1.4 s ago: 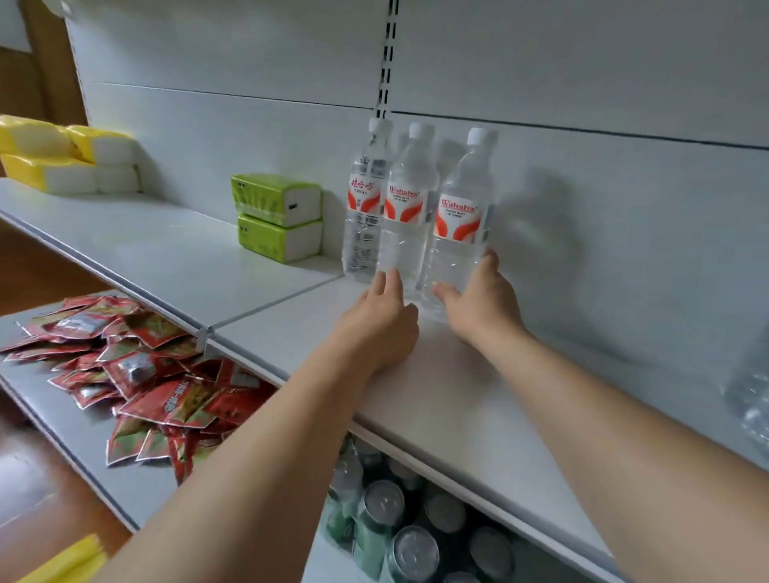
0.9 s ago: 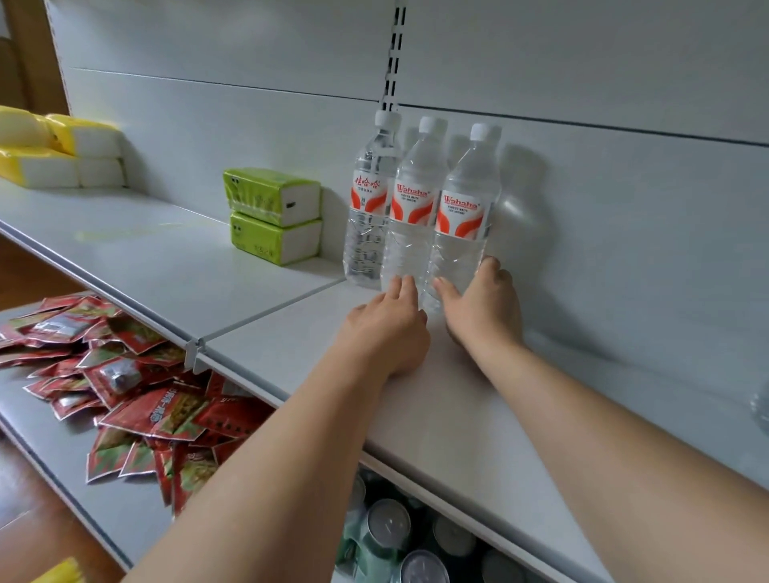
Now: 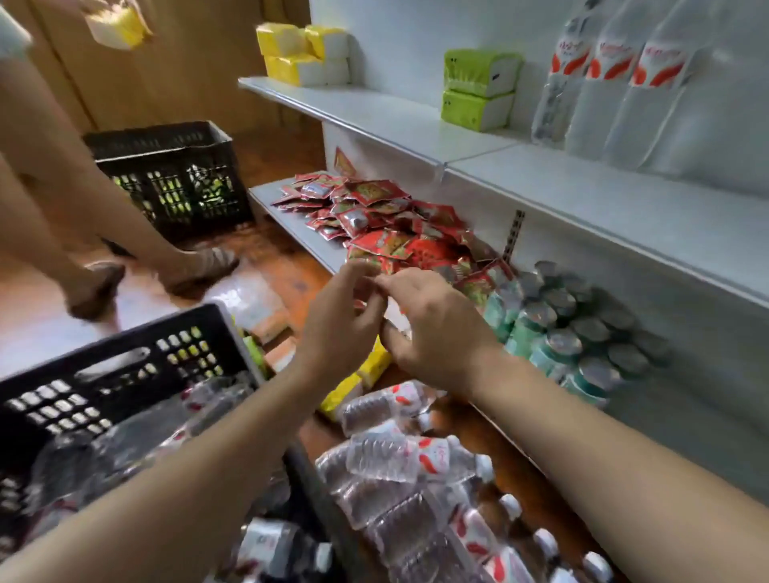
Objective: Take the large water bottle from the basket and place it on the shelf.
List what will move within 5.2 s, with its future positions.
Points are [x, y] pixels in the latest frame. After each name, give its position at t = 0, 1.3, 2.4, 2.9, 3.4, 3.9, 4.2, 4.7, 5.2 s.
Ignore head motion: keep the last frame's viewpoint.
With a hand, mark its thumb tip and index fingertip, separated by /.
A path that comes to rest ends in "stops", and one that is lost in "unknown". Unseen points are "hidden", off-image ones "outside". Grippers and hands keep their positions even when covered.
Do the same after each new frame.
clear water bottle with red and white label: hidden [171, 527] outside [733, 94] [718, 83] [716, 79] [706, 92] stops
left hand: [382, 289]/[385, 275] [229, 505]/[226, 458] outside [647, 149]/[631, 127] [640, 148]/[640, 107] [643, 154]/[640, 114] [627, 164]/[620, 128] [373, 327]/[366, 330] outside
right hand: [386, 321]/[377, 290] [200, 415]/[205, 380] [751, 188]/outside [669, 166]/[764, 94] [671, 140]/[743, 95] [664, 157]/[729, 126] [678, 187]/[699, 170] [392, 318]/[389, 297] outside

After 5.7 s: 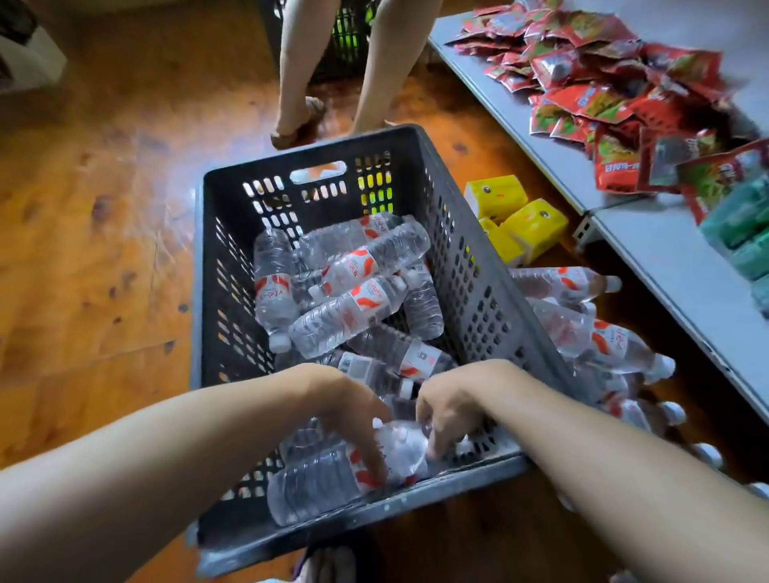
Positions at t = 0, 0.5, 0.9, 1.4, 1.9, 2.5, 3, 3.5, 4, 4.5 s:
clear water bottle with red and white label: [351, 472] [484, 342] outside hidden hidden outside outside hidden hidden hidden
left hand: [387, 474]/[387, 440] [518, 327]/[503, 295] outside unknown
right hand: [429, 460]/[432, 440] [522, 250]/[526, 242] outside unknown

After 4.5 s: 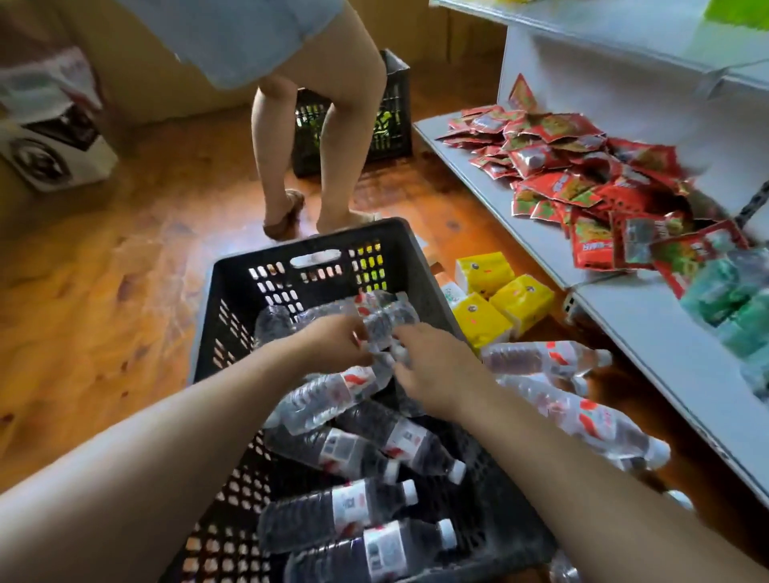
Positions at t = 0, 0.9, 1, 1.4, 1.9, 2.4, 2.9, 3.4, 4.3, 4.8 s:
clear water bottle with red and white label: [332, 396] [340, 400] [354, 380] [541, 295] outside hidden hidden outside outside outside
left hand: [373, 357]/[367, 341] [352, 418]/[360, 371] [366, 395]/[378, 352] [589, 274]/[576, 257] outside unknown
right hand: [393, 357]/[391, 329] [370, 376]/[360, 353] [373, 359]/[360, 325] [605, 200]/[615, 150] outside unknown

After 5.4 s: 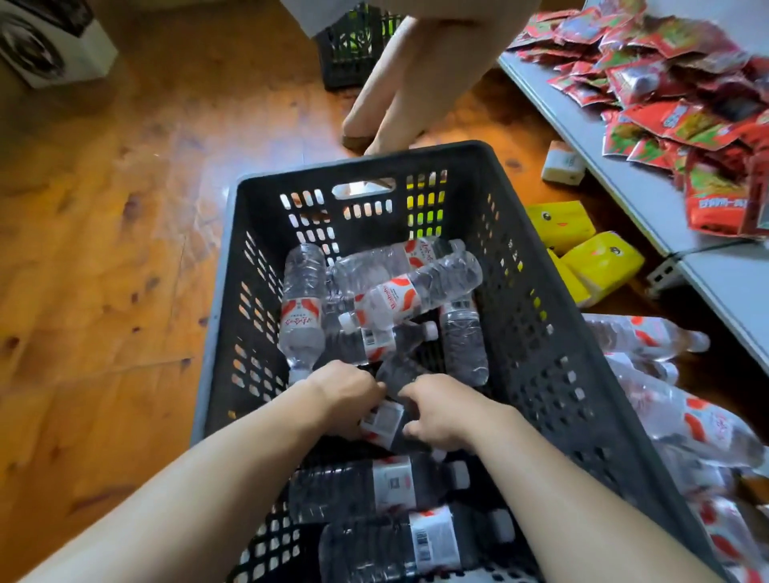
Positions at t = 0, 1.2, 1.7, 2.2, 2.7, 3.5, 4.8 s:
clear water bottle with red and white label: [370, 422] hidden hidden hidden outside outside hidden

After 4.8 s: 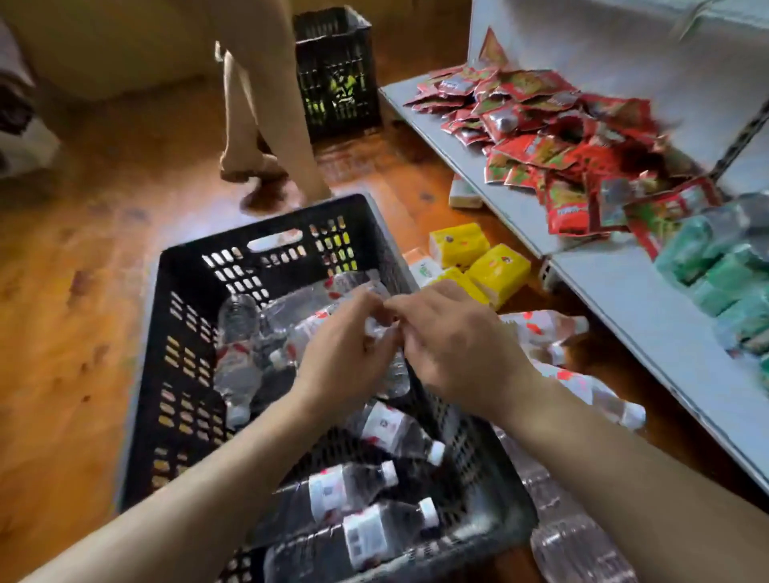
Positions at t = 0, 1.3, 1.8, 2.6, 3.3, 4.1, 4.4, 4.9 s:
clear water bottle with red and white label: [318, 499] [313, 441] [520, 294] hidden outside outside outside outside
left hand: [396, 326]/[392, 316] [355, 456]/[347, 388] [533, 257]/[510, 216] outside outside outside outside outside
right hand: [411, 329]/[387, 300] [368, 421]/[365, 383] [565, 201]/[550, 155] unknown

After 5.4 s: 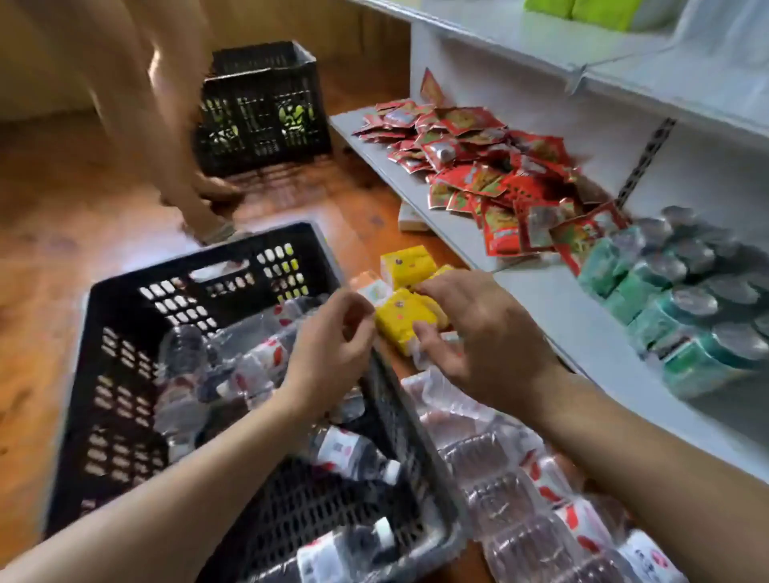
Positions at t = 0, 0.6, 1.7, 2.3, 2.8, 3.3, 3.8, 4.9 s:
clear water bottle with red and white label: [324, 559] [289, 581] hidden hidden outside outside outside outside
left hand: [374, 320]/[375, 316] [310, 578]/[305, 560] [441, 440]/[387, 335] unknown
right hand: [421, 316]/[424, 292] [344, 568]/[349, 528] [452, 325]/[413, 258] outside outside outside outside [442, 272]/[443, 237]

